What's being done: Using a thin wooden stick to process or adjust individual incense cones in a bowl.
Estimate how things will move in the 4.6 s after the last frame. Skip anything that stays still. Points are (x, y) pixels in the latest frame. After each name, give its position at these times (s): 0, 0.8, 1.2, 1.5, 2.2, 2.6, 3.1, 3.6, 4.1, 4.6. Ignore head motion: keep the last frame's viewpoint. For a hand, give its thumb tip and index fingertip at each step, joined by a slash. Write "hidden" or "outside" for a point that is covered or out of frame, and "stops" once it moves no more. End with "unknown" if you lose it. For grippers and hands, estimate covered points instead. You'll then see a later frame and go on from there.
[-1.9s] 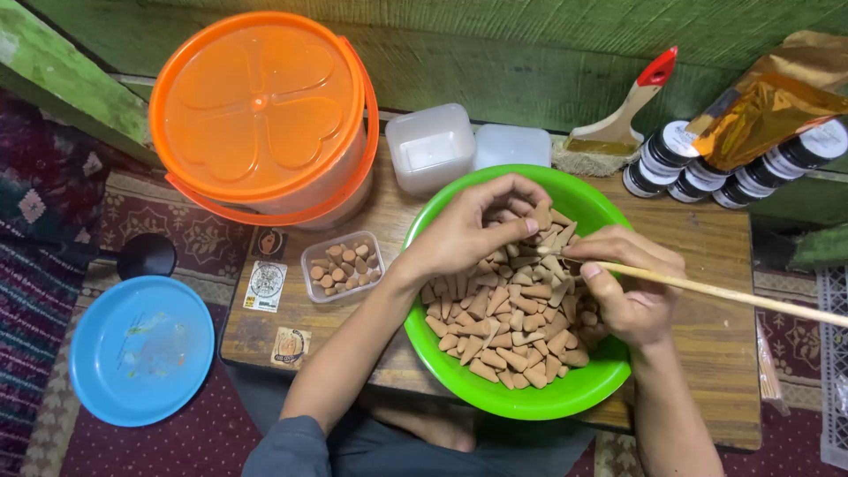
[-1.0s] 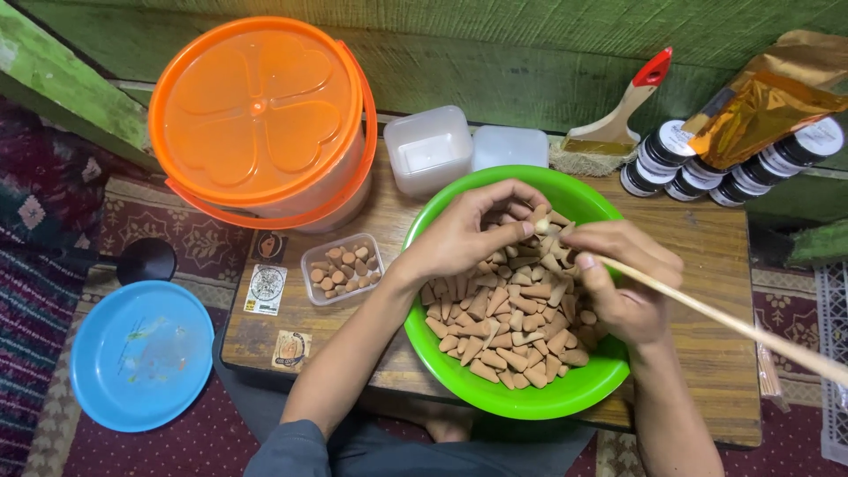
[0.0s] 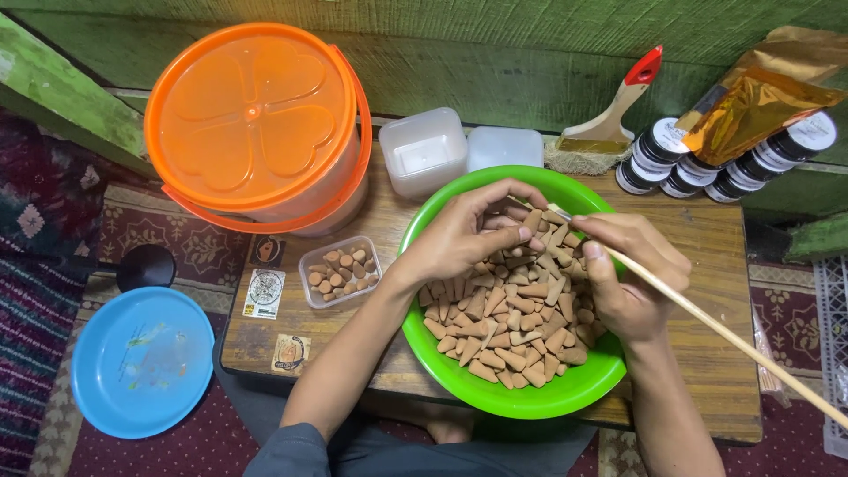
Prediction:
long thin wooden brush: (697, 313) (693, 297) (689, 321) (687, 304) (689, 314) (690, 304) (690, 303) (695, 299) (701, 307) (711, 331)
right hand: (588, 238)/(574, 224) (563, 250)/(547, 247) (569, 241)/(558, 231) (574, 242)/(558, 238) (581, 242)/(566, 230) (567, 251)/(552, 246) (566, 252)/(550, 248) (574, 253)/(556, 249) (569, 256)/(552, 252) (573, 253)/(556, 242)

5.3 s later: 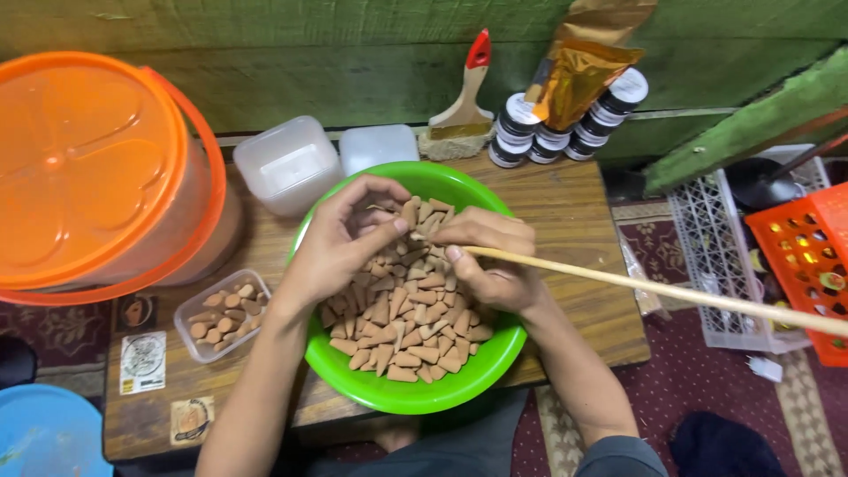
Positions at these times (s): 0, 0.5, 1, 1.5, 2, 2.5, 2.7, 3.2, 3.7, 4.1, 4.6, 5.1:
long thin wooden brush: (629, 282) (576, 264) (580, 281) (589, 266) (579, 263) (577, 256) (581, 290) (583, 284) (578, 267) (579, 268) (574, 290) (580, 302)
left hand: (407, 224)/(404, 191) (410, 222)/(408, 190) (414, 239)/(410, 215) (414, 239)/(414, 217) (402, 218)/(409, 187) (404, 221)/(405, 187) (407, 228)/(410, 197) (411, 230)/(413, 199) (407, 225)/(410, 193) stops
right hand: (447, 245)/(428, 245) (452, 243)/(436, 240) (458, 224)/(444, 218) (463, 212)/(450, 207) (448, 237)/(432, 235) (448, 243)/(431, 243) (459, 227)/(442, 218) (460, 226)/(442, 218) (455, 236)/(438, 233) (448, 244)/(431, 244) (445, 235)/(428, 229) (453, 231)/(437, 219)

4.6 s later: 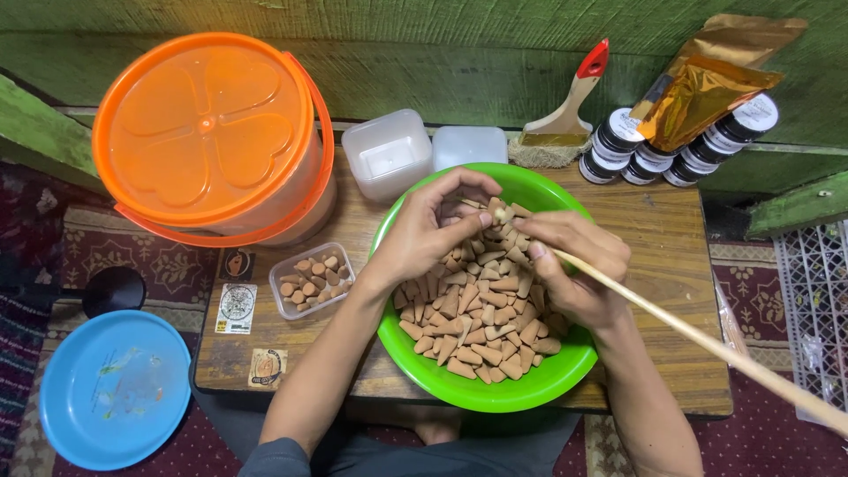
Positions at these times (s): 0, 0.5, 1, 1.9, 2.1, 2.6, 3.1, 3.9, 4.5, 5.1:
long thin wooden brush: (665, 317) (670, 330) (671, 329) (670, 301) (669, 319) (670, 310) (667, 292) (669, 327) (671, 306) (671, 302)
left hand: (490, 220)/(498, 185) (489, 222)/(500, 190) (494, 225)/(507, 191) (497, 235)/(496, 202) (498, 237)/(497, 207) (494, 232)/(499, 204) (490, 220)/(498, 189) (493, 223)/(504, 190) (487, 217)/(501, 188) (494, 231)/(499, 207)
right hand: (531, 239)/(514, 230) (540, 236)/(525, 221) (547, 231)/(529, 218) (533, 244)/(514, 239) (540, 237)/(523, 226) (544, 241)/(527, 232) (533, 247)/(513, 245) (540, 238)/(523, 226) (535, 243)/(517, 236) (537, 244)/(518, 238)

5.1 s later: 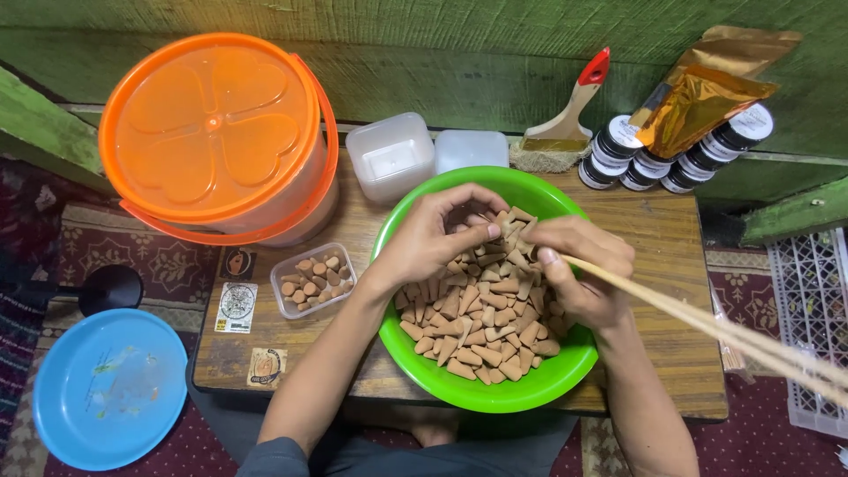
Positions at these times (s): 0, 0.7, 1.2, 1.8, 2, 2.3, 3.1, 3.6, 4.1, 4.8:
long thin wooden brush: (673, 307) (675, 309) (672, 300) (676, 308) (676, 315) (676, 316) (683, 341) (686, 309) (685, 319) (681, 330)
left hand: (498, 234)/(503, 211) (500, 234)/(509, 210) (498, 234)/(507, 212) (498, 231)/(506, 207) (498, 231)/(507, 208) (497, 227)/(506, 204) (496, 221)/(508, 198) (497, 218)/(505, 191) (501, 227)/(503, 197) (500, 220)/(505, 189)

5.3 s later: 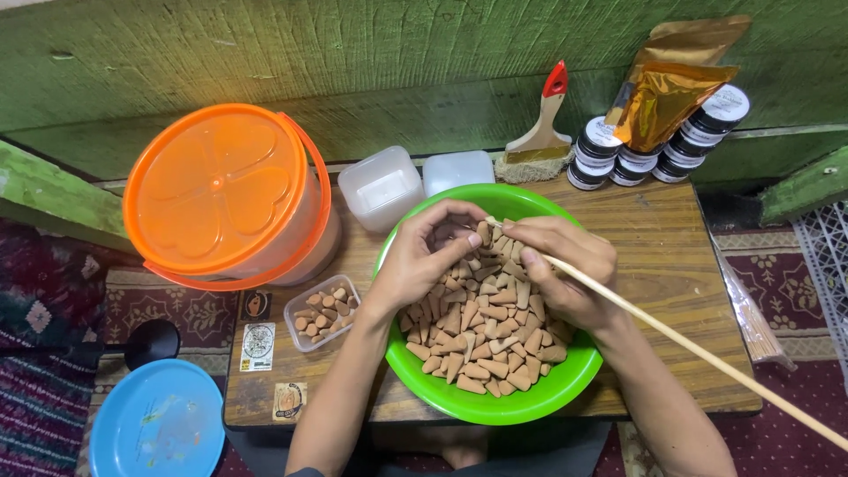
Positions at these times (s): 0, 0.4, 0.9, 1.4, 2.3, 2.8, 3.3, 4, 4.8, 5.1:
long thin wooden brush: (665, 330) (666, 329) (659, 315) (658, 316) (660, 317) (662, 312) (659, 301) (664, 330) (671, 328) (670, 334)
right hand: (523, 247)/(503, 238) (529, 246)/(507, 235) (522, 255)/(501, 249) (520, 255)/(499, 252) (515, 261)/(495, 262) (516, 262)/(495, 263) (517, 264)/(498, 266) (519, 256)/(500, 251) stops

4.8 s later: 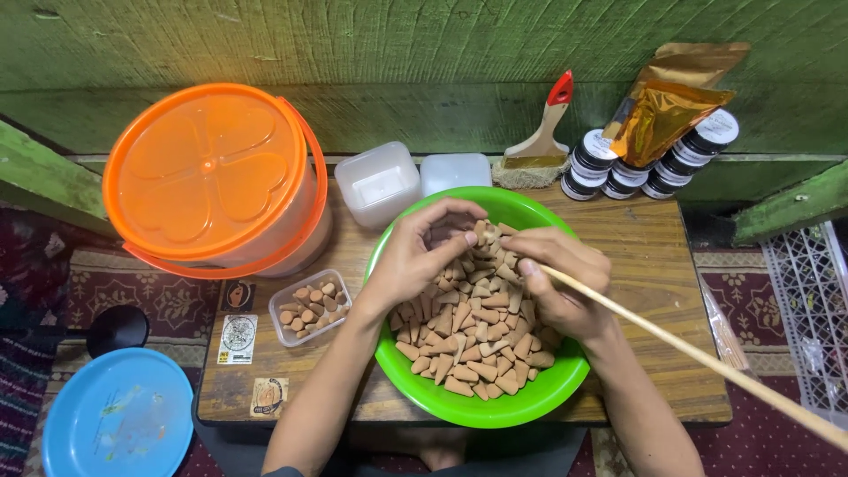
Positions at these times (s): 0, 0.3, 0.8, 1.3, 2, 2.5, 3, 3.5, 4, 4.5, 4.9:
long thin wooden brush: (662, 334) (662, 340) (661, 320) (659, 300) (659, 321) (667, 295) (665, 349) (666, 345) (665, 343) (655, 323) (660, 327)
left hand: (479, 241)/(486, 213) (482, 243)/(485, 212) (481, 241)/(490, 212) (475, 240)/(490, 216) (488, 253)/(484, 223) (483, 242)/(482, 213) (466, 232)/(472, 208) (464, 227)/(469, 209) (464, 227)/(467, 209) (472, 236)/(465, 203) (479, 250)/(482, 222)

